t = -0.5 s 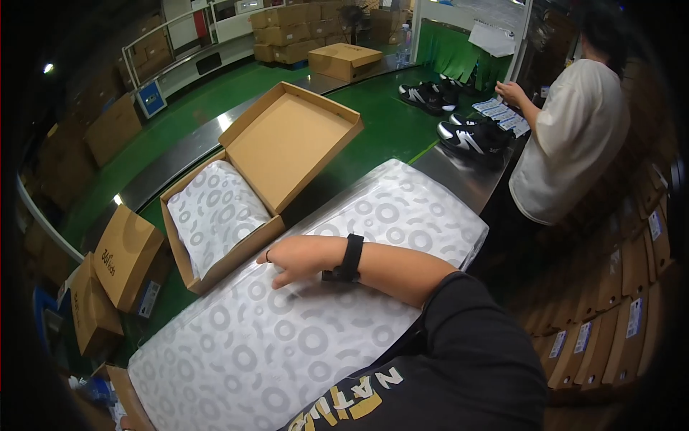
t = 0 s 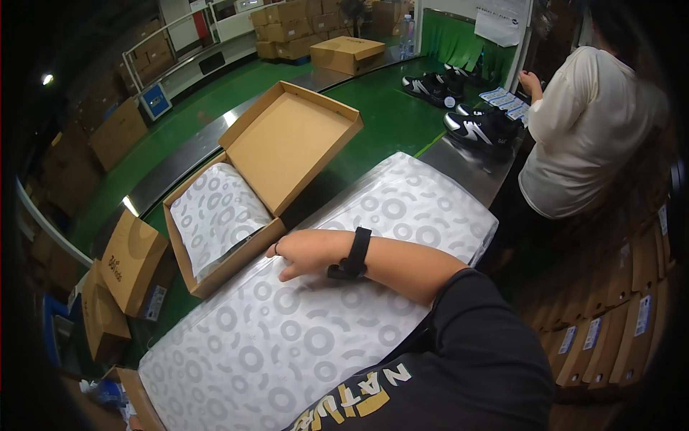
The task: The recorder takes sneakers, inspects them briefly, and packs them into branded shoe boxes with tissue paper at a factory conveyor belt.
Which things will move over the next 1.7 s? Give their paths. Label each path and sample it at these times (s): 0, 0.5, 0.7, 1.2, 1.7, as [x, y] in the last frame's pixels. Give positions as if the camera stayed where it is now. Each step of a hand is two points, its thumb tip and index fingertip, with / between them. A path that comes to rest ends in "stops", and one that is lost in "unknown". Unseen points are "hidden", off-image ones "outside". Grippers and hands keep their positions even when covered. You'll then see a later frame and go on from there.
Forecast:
brown 361° kids shoe box: [254, 190] [254, 190] [238, 198] [221, 215] [179, 266]
left hand: [124, 410]/[123, 410] [96, 265]/[98, 253] [184, 251]/[158, 246] [192, 235]/[191, 225] unknown
right hand: [286, 277]/[273, 253] [300, 274]/[297, 256] [315, 223]/[325, 214] [281, 225]/[249, 204] [215, 301]/[186, 287]

